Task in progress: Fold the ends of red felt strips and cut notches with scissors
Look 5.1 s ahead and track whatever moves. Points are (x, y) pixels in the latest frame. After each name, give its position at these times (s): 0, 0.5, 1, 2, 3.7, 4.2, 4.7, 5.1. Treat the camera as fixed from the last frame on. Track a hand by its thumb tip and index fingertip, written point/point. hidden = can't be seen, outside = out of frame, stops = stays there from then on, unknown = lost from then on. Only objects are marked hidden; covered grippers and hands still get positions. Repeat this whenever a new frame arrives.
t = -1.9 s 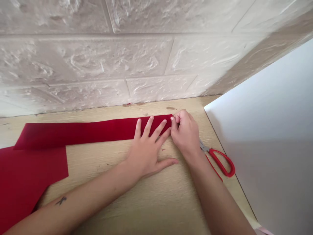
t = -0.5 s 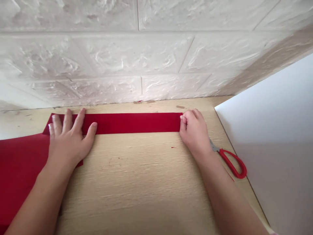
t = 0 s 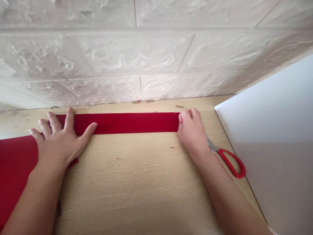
red felt strip: (116, 123) (113, 123) (118, 118) (118, 119) (121, 133) (106, 120) (106, 124) (111, 124)
left hand: (94, 121)/(70, 109) (179, 159)/(171, 130) (141, 144)/(121, 122) unknown
right hand: (183, 120)/(179, 123) (183, 120)/(177, 121) (186, 120)/(178, 120) (187, 120)/(183, 121) (175, 119)/(184, 125) (187, 112)/(196, 119) (173, 119)/(180, 126) (175, 118)/(183, 124)

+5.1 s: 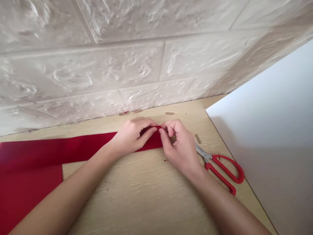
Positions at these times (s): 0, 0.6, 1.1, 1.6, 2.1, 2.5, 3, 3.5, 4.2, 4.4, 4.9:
red felt strip: (88, 148) (85, 147) (83, 148) (75, 146) (53, 151) (54, 149) (53, 149) (53, 148) (57, 150) (58, 149) (61, 150)
red-handled scissors: (215, 164) (212, 164) (203, 189) (161, 187) (143, 178) (147, 172) (146, 172) (148, 170) (147, 171) (147, 171) (150, 171)
left hand: (154, 128)/(156, 131) (153, 127)/(156, 129) (152, 124)/(155, 126) (147, 115)/(150, 117) (138, 106)/(143, 114) (139, 105)/(141, 115) (139, 105)/(140, 117) (138, 105)/(139, 118) (142, 110)/(144, 120) (142, 108)/(143, 119) (146, 112)/(147, 122)
right hand: (162, 129)/(170, 136) (213, 176)/(213, 163) (192, 212)/(187, 204) (150, 208)/(159, 181) (120, 191)/(142, 167) (137, 166)/(147, 162) (136, 167)/(144, 166) (137, 167)/(146, 165) (139, 165)/(146, 166) (138, 165)/(146, 166) (141, 165)/(147, 166)

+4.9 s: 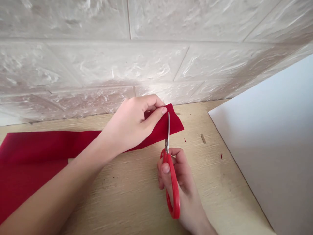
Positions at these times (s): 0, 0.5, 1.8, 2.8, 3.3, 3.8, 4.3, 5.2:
red-handled scissors: (169, 164) (167, 163) (169, 161) (171, 159) (171, 159) (170, 159) (169, 158) (174, 160)
left hand: (165, 109)/(164, 119) (163, 108)/(160, 117) (168, 113)/(161, 118) (170, 118)/(165, 123) (169, 117)/(164, 122) (168, 117)/(166, 122) (166, 119)/(163, 124) (173, 119)/(171, 126)
right hand: (161, 159)/(161, 161) (158, 159)/(160, 161) (160, 156)/(162, 157) (165, 154)/(164, 158) (164, 154)/(162, 157) (163, 153)/(163, 159) (162, 154)/(167, 162) (165, 157)/(165, 155)

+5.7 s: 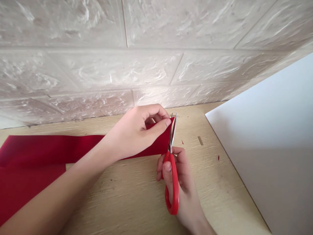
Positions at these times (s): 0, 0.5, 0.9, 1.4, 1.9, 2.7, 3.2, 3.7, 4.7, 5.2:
red felt strip: (86, 146) (88, 146) (88, 146) (89, 146) (89, 146) (88, 148) (89, 149) stops
red-handled scissors: (170, 163) (170, 161) (169, 160) (169, 159) (170, 157) (179, 163) (174, 164) (173, 163) (171, 161) (175, 157)
left hand: (170, 122)/(169, 129) (171, 123)/(169, 131) (170, 122)/(168, 131) (170, 124)/(167, 133) (169, 123)/(167, 131) (174, 124)/(171, 132) (174, 125)/(173, 134) (173, 125)/(173, 133) (172, 125)/(171, 134) (173, 126)/(170, 136)
right hand: (164, 159)/(163, 157) (164, 157)/(163, 158) (162, 157)/(162, 157) (161, 155)/(162, 157) (162, 155)/(164, 157) (173, 160)/(170, 158) (166, 160)/(164, 158) (165, 160)/(163, 158) (164, 157)/(164, 158) (167, 156)/(166, 156)

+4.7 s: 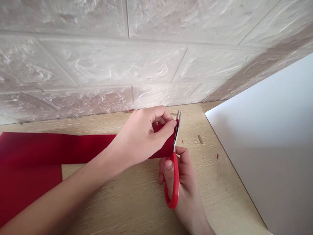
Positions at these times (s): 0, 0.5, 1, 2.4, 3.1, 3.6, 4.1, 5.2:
red felt strip: (89, 148) (90, 148) (81, 149) (87, 173) (88, 183) (91, 184) (95, 179) (96, 174)
red-handled scissors: (174, 160) (177, 156) (199, 147) (194, 143) stops
left hand: (175, 123)/(173, 133) (175, 124)/(172, 134) (182, 127)/(179, 135) (6, 224)/(55, 194) (111, 181)/(115, 149) (114, 152)/(118, 142) (114, 150)/(119, 140) (111, 145)/(119, 138)
right hand: (166, 156)/(165, 157) (169, 155)/(167, 155) (186, 145)/(199, 147) (201, 148)/(191, 149) (220, 151)/(190, 152) (183, 179)/(179, 178) (180, 180)/(180, 181) (179, 174)/(180, 177)

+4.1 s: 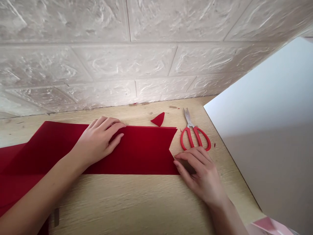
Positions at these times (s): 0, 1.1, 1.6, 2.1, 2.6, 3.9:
red felt strip: (107, 153) (107, 151) (106, 149) (103, 147) (140, 138) (140, 148)
left hand: (120, 134)/(124, 127) (118, 130)/(124, 126) (80, 116)/(89, 111) unknown
right hand: (176, 159)/(176, 160) (176, 156)/(177, 158) (183, 160)/(182, 163) (179, 158)/(178, 165) (179, 160)/(179, 167) (175, 162)/(171, 153)

